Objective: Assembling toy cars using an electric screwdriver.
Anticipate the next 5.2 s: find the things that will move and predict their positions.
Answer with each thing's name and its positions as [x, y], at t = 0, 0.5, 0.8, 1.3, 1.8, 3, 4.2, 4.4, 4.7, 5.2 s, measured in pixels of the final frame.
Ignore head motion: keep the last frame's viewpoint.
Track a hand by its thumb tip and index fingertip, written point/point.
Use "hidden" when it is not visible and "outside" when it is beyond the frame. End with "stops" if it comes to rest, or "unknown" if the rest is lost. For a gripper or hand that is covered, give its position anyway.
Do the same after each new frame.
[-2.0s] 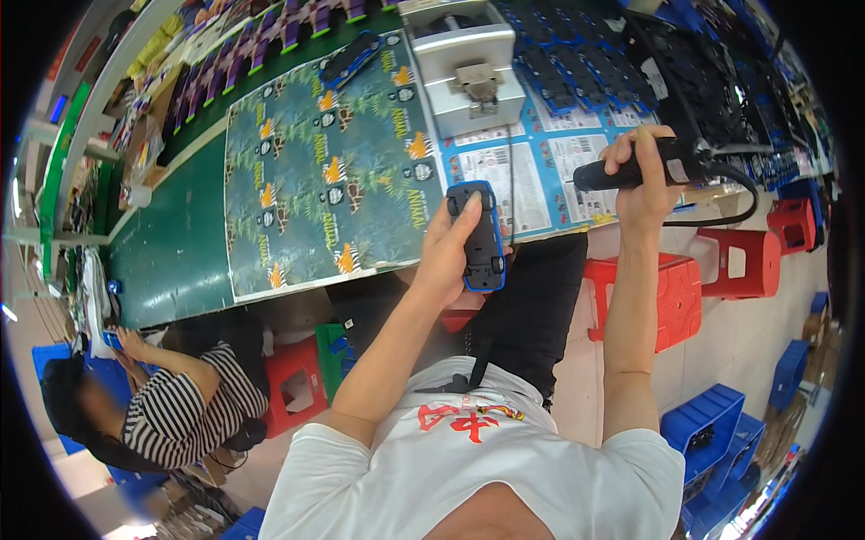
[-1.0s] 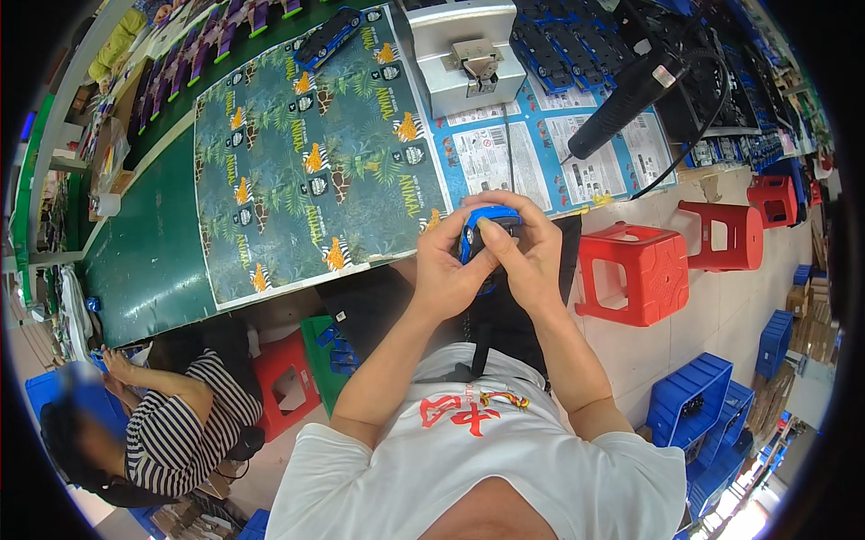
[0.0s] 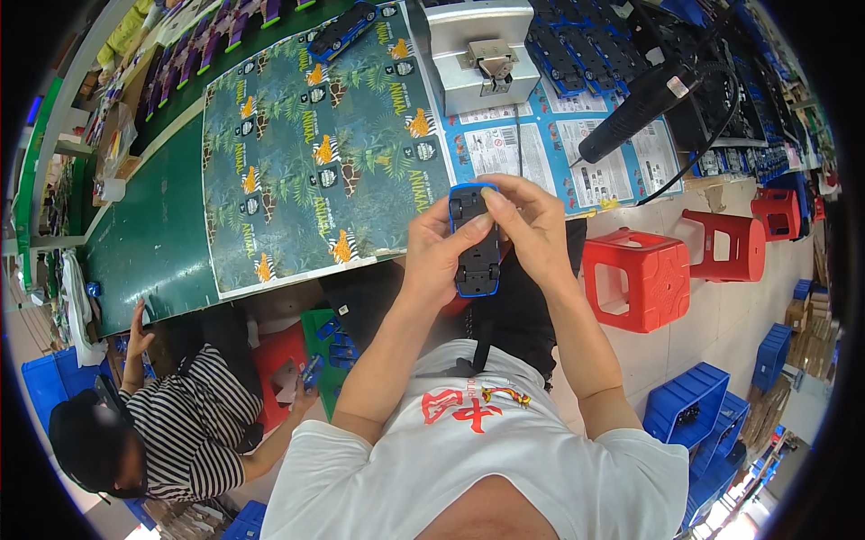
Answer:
black electric screwdriver: [635, 111] [635, 111] [635, 111] [635, 111] [635, 111] [561, 13] [550, 129] [542, 133] [515, 132] [527, 151]
blue toy car with black chassis: [474, 240] [446, 212] [447, 206] [451, 225] [451, 225] [440, 199] [448, 202] stops
left hand: [488, 221]/[487, 201] [446, 184]/[450, 169] [445, 180]/[446, 163] [462, 202]/[457, 178] [461, 208]/[458, 183] [449, 176]/[450, 160] [459, 176]/[458, 162] [462, 178]/[461, 162] [464, 182]/[462, 166] [467, 183]/[463, 162]
right hand: [489, 198]/[481, 182] [475, 241]/[487, 197] [462, 250]/[468, 225] [475, 221]/[473, 178] [501, 213]/[493, 194] outside [600, 102]/[548, 86] [561, 106]/[523, 96] [474, 146]/[478, 117] [474, 193]/[482, 138]

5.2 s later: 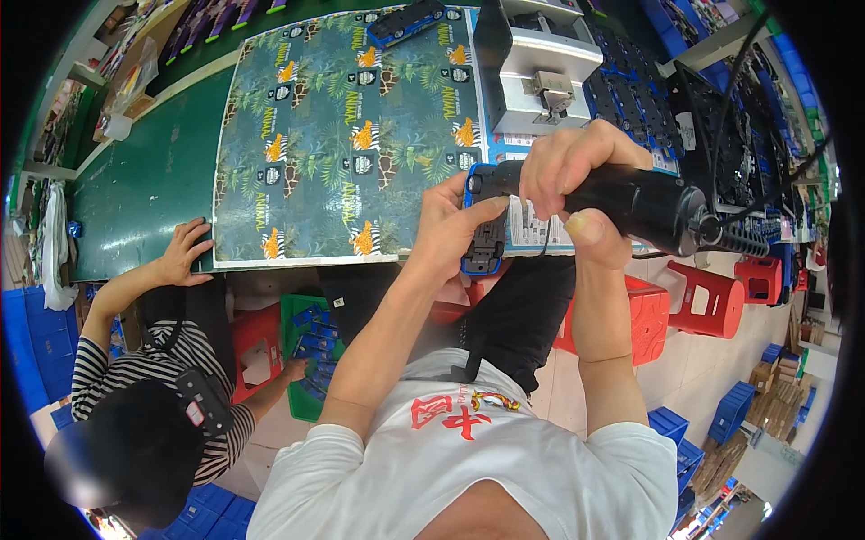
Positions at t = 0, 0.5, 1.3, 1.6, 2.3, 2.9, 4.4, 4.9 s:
black electric screwdriver: [608, 197] [672, 111] [646, 173] [593, 200] [547, 217] [527, 232] [660, 208] [722, 284]
blue toy car with black chassis: [484, 220] [454, 201] [388, 212] [364, 193] [396, 190] [388, 200] [108, 184] hidden
left hand: [504, 202]/[503, 182] [438, 158]/[450, 155] [454, 183]/[450, 153] [448, 178]/[433, 138] [454, 187]/[441, 148] [459, 188]/[447, 153] [322, 183]/[316, 164] [647, 138]/[645, 119]
right hand: [567, 224]/[568, 174] [671, 79]/[664, 78] [709, 146]/[676, 143] [707, 187]/[652, 167] [535, 224]/[523, 196] [524, 273]/[514, 222] [655, 192]/[657, 188] [708, 280]/[707, 264]

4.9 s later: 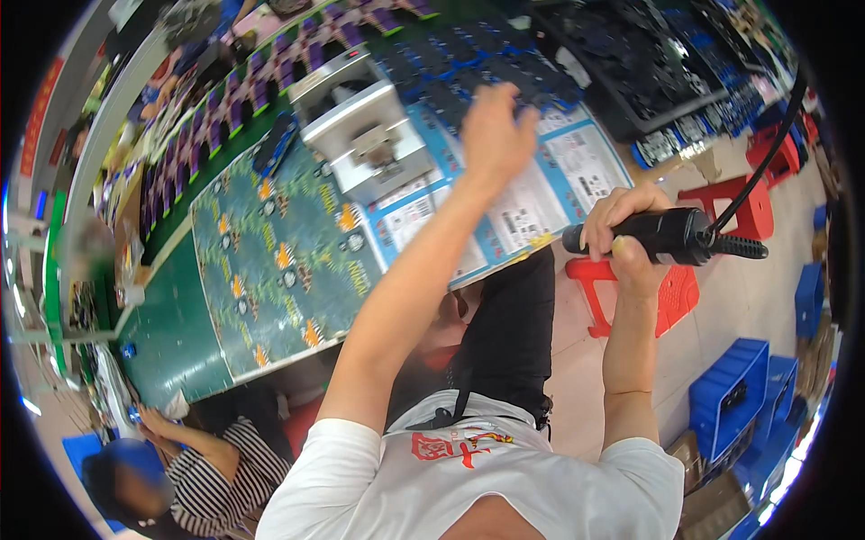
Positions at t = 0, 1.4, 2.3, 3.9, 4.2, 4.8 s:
black electric screwdriver: [646, 236] [496, 220] [442, 201] [411, 188] stops
blue toy car with black chassis: hidden [385, 289] [372, 287] [394, 302] [397, 308] [376, 280]
left hand: [521, 111]/[509, 94] [383, 276]/[380, 247] [355, 263]/[370, 250] [409, 309]/[393, 277] [409, 316]/[396, 285] [367, 258]/[377, 242]
right hand: [614, 245]/[618, 220] [513, 194]/[509, 185] [421, 188]/[434, 179] [421, 289]/[446, 242] [383, 311]/[384, 275] [473, 184]/[519, 145]

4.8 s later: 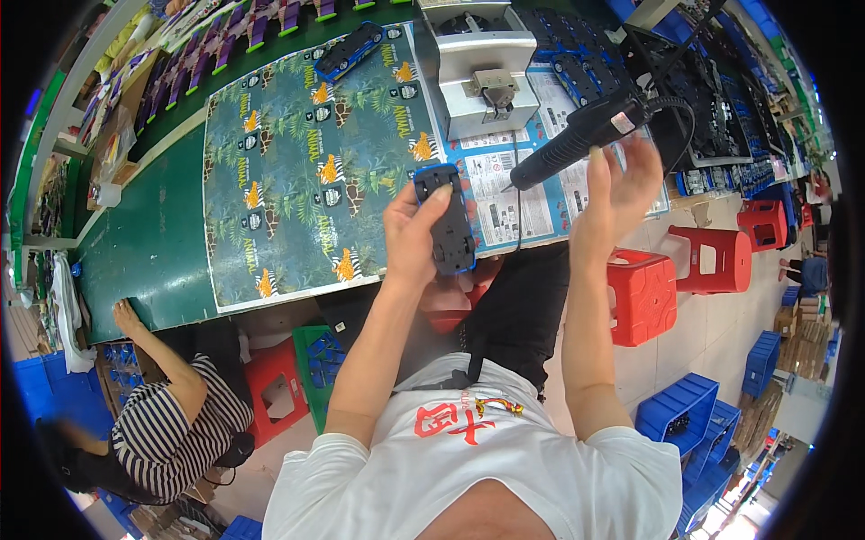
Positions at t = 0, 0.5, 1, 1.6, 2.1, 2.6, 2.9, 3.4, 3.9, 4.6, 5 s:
black electric screwdriver: [578, 140] [587, 66] [543, 44] [601, 71] [579, 59] [565, 69] [558, 134] [532, 145] [541, 168] [565, 63] [570, 125]
blue toy car with black chassis: [446, 220] [446, 210] [448, 212] [451, 212] [452, 212] [453, 211] [452, 212] [455, 217] [454, 217] [415, 203] [419, 194]
left hand: [446, 193]/[454, 180] [449, 185]/[452, 174] [455, 186]/[459, 172] [457, 185]/[461, 169] [457, 185]/[461, 171] [458, 184]/[459, 170] [459, 185]/[464, 174] [465, 192]/[470, 176] [465, 193]/[470, 178] [425, 204]/[415, 164] [430, 197]/[413, 155]
right hand: [594, 155]/[631, 139] [595, 26]/[578, 24] [490, 14]/[505, 29] [581, 23]/[587, 28] [551, 20]/[559, 31] [536, 30]/[539, 46] [537, 100]/[546, 97] [463, 150]/[497, 141] [477, 175]/[503, 160] [518, 37]/[532, 44] [577, 82]/[570, 93]

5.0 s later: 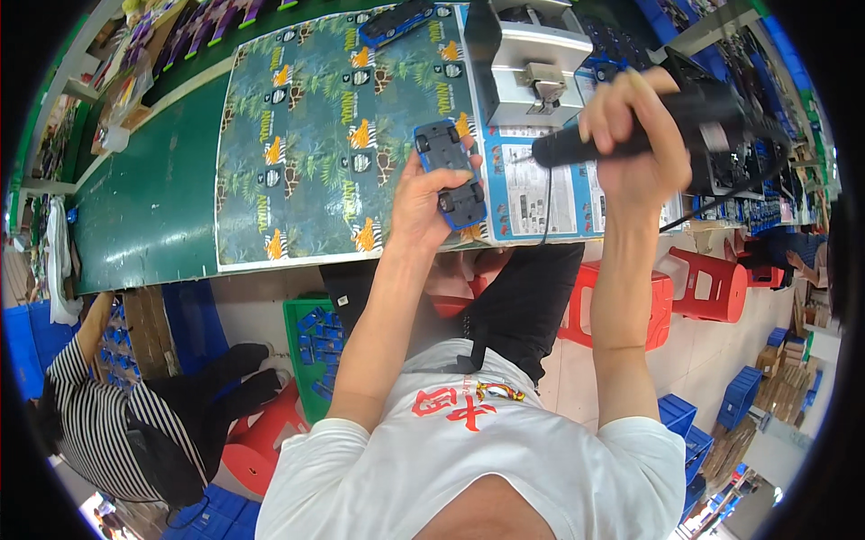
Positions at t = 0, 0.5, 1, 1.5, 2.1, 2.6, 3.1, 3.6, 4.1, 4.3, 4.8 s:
black electric screwdriver: [635, 131] [589, 190] [565, 195] [572, 197] [654, 217] [607, 236] [581, 268] [650, 217] [657, 185] [651, 187] [647, 184]
blue toy car with black chassis: [450, 174] [447, 176] [452, 174] [455, 176] [452, 169] [467, 171] [475, 181] [408, 126] [165, 181] [154, 190] [199, 158]
left hand: [462, 178]/[449, 134] [464, 176]/[448, 136] [469, 173]/[458, 141] [469, 173]/[460, 141] [443, 145]/[458, 126] [478, 157]/[476, 130] [488, 173]/[487, 143] [464, 177]/[442, 96] [278, 204]/[232, 155] [293, 180]/[261, 150] [213, 177]/[207, 143]
right hand: [640, 93]/[632, 102] [552, 176]/[561, 174] [494, 211]/[523, 200] [502, 219]/[528, 205] [676, 245]/[659, 204] [575, 253]/[579, 225] [503, 320]/[540, 277] [655, 226]/[651, 203] [650, 163]/[657, 165] [636, 163]/[645, 166] [639, 155]/[648, 147]

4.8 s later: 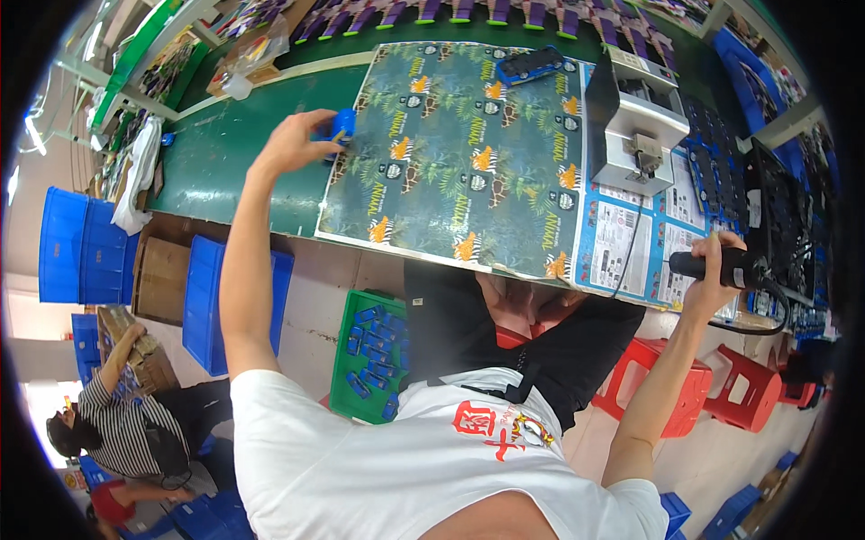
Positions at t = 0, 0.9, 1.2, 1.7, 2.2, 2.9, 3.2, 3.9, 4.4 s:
black electric screwdriver: [714, 267] [729, 237] [729, 237] [729, 237] [729, 237] [729, 237] [729, 237] [729, 237] [716, 204]
blue toy car with black chassis: [333, 128] [535, 241] [529, 238] [527, 231] [528, 228] [362, 355] [404, 390] hidden hidden
left hand: [338, 150]/[339, 119] [495, 213]/[543, 221] [486, 208]/[528, 207] [490, 204]/[536, 208] [491, 202]/[538, 209] [358, 344]/[360, 350] [412, 384]/[404, 389] [403, 355]/[407, 353] [630, 260]/[636, 250]
right hand: [712, 239]/[722, 233] [553, 222]/[568, 194] [509, 242]/[533, 185] [544, 252]/[561, 202] [527, 284]/[548, 216] [572, 238]/[570, 215] [590, 236]/[589, 218] [727, 288]/[740, 285] [713, 180]/[729, 177]

